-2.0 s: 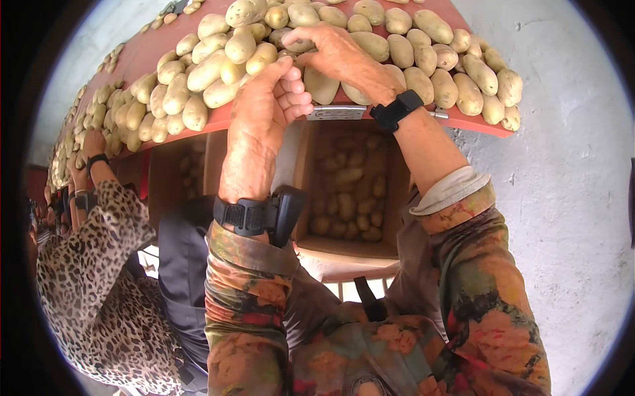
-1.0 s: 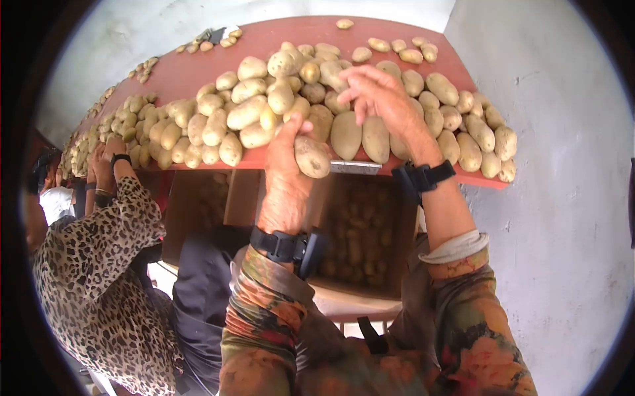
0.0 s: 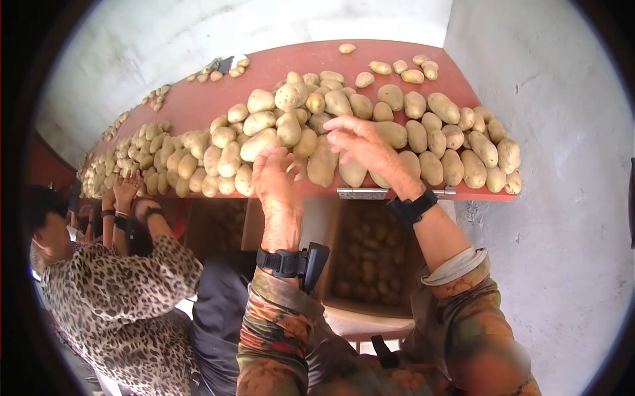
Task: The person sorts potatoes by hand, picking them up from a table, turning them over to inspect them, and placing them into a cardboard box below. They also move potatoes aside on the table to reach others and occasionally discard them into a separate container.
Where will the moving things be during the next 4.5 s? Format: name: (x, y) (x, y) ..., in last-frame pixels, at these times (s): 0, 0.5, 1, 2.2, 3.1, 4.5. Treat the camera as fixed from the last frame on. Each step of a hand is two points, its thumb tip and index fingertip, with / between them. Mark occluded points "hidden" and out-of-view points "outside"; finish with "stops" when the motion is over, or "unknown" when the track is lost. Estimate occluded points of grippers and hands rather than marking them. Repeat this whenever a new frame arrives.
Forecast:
pale yellow potato: (289, 130) (295, 125) (338, 148) hidden hidden hidden
oval yellow potato: (306, 144) (306, 144) (306, 144) (306, 144) (346, 148) hidden
left hand: (278, 147)/(278, 142) (289, 128)/(289, 121) (280, 139)/(284, 131) (290, 148)/(289, 146) (293, 142)/(299, 135) (304, 150)/(284, 135)
right hand: (333, 136)/(327, 131) (305, 135)/(303, 114) (332, 121)/(331, 135) (324, 146)/(319, 130) (342, 128)/(333, 138) (377, 175)/(370, 174)

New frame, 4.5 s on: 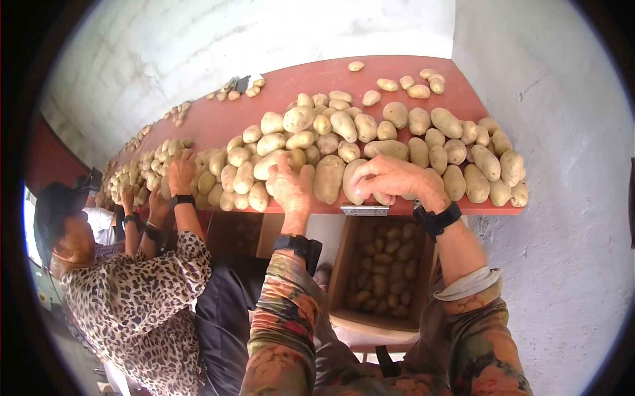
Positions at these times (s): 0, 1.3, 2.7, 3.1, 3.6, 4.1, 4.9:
large speckled potato: (299, 119) (299, 119) (299, 119) (305, 121) (321, 137) (311, 193) (302, 190)
left hand: (306, 170)/(289, 156) (283, 174)/(290, 169) (264, 185)/(281, 175) (261, 185)/(280, 175) (270, 174)/(293, 168) (254, 176)/(273, 174) (250, 180)/(266, 176)
right hand: (363, 193)/(360, 191) (359, 239)/(360, 226) (301, 127)/(271, 113) (299, 134)/(281, 119) (308, 137)/(306, 119) (288, 150)/(287, 134) (308, 135)/(308, 126)

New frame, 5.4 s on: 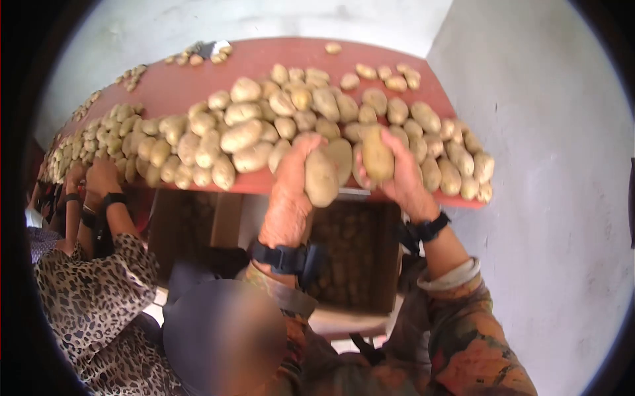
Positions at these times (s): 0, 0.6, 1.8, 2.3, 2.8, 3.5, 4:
large speckled potato: (320, 176) (349, 199) hidden hidden hidden hidden hidden
smooth yellow potato: (377, 153) (404, 163) hidden hidden hidden hidden hidden
long tan potato: (325, 103) (325, 103) (325, 103) (325, 103) (325, 103) (330, 110) (333, 117)
left hand: (312, 133)/(323, 139) (370, 162)/(371, 170) (276, 142)/(284, 139) (236, 150)/(246, 145) (240, 150)/(251, 145) (250, 142)/(260, 138) (252, 144)/(265, 139)
right hand: (387, 131)/(363, 139) (407, 136)/(391, 145) (364, 211)/(361, 204) (347, 206)/(343, 198) (342, 117)/(342, 103) (326, 107)/(317, 89) (333, 110)/(333, 90)

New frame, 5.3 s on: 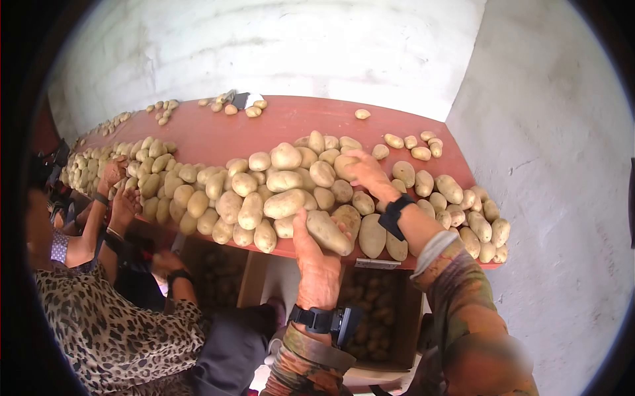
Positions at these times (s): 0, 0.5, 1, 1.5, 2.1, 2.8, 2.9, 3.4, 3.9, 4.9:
long tan potato: (328, 232) (347, 243) (392, 288) hidden hidden hidden hidden hidden hidden hidden
golden oval potato: (347, 166) (410, 225) (434, 223) (418, 235) (379, 251) (395, 291) (392, 312) hidden hidden hidden
left hand: (299, 208)/(322, 211) (327, 211)/(345, 218) (411, 256)/(409, 261) (389, 227)/(395, 232) (381, 221)/(387, 235) (403, 242)/(404, 245) (389, 231)/(391, 234) (330, 217)/(339, 216) stops
right hand: (345, 169)/(350, 158) (419, 208)/(400, 208) (444, 203)/(428, 208) (425, 213)/(414, 216) (412, 214)/(399, 214) (410, 213)/(398, 217) (413, 213)/(400, 216) (392, 225)/(386, 226) (376, 234)/(373, 232) (379, 225)/(375, 220)

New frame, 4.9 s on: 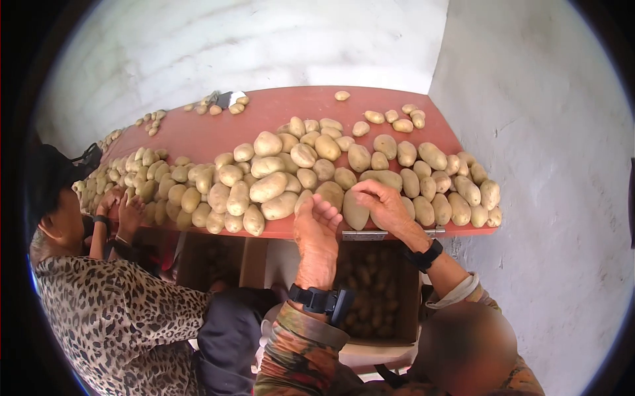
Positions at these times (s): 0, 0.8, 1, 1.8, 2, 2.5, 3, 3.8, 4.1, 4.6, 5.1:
blemished pale potato: (304, 155) (298, 156) (297, 155) (333, 210) (350, 210) (354, 225) hidden hidden hidden hidden hidden
left hand: (307, 197)/(318, 197) (295, 197)/(305, 194) (293, 199)/(303, 195) (312, 189)/(328, 192) (330, 184)/(348, 191) (341, 201)/(353, 202) (338, 198)/(346, 196) stops
right hand: (359, 198)/(355, 192) (302, 161)/(293, 146) (301, 162)/(296, 152) (351, 200)/(347, 185) (373, 186)/(368, 177) (371, 197)/(365, 194) (368, 198)/(364, 192) (368, 198)/(364, 192) (368, 190)/(365, 183) (347, 149)/(343, 143) (336, 130)/(336, 126)

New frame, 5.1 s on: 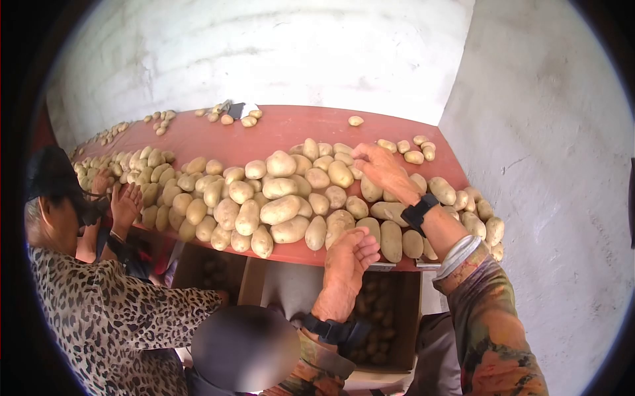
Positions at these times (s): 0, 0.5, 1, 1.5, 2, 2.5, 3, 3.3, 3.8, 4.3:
oval beige potato: (316, 178) (316, 178) (318, 178) (340, 179) (353, 245) (378, 266) hidden hidden hidden hidden
left hand: (359, 232)/(366, 229) (355, 231)/(361, 227) (347, 228)/(352, 224) (326, 224)/(331, 222) (337, 219)/(352, 227) (372, 239)/(376, 244) (342, 237)/(349, 241) (310, 236)/(319, 238) (301, 240)/(308, 236) (310, 234)/(301, 237)
right hand: (358, 160)/(358, 155) (330, 174)/(325, 170) (321, 175)/(320, 167) (343, 180)/(339, 168) (396, 222)/(392, 214) (400, 236)/(399, 225) (394, 240)/(395, 231) (374, 237)/(374, 227) (375, 235)/(377, 225) (369, 238)/(369, 227)

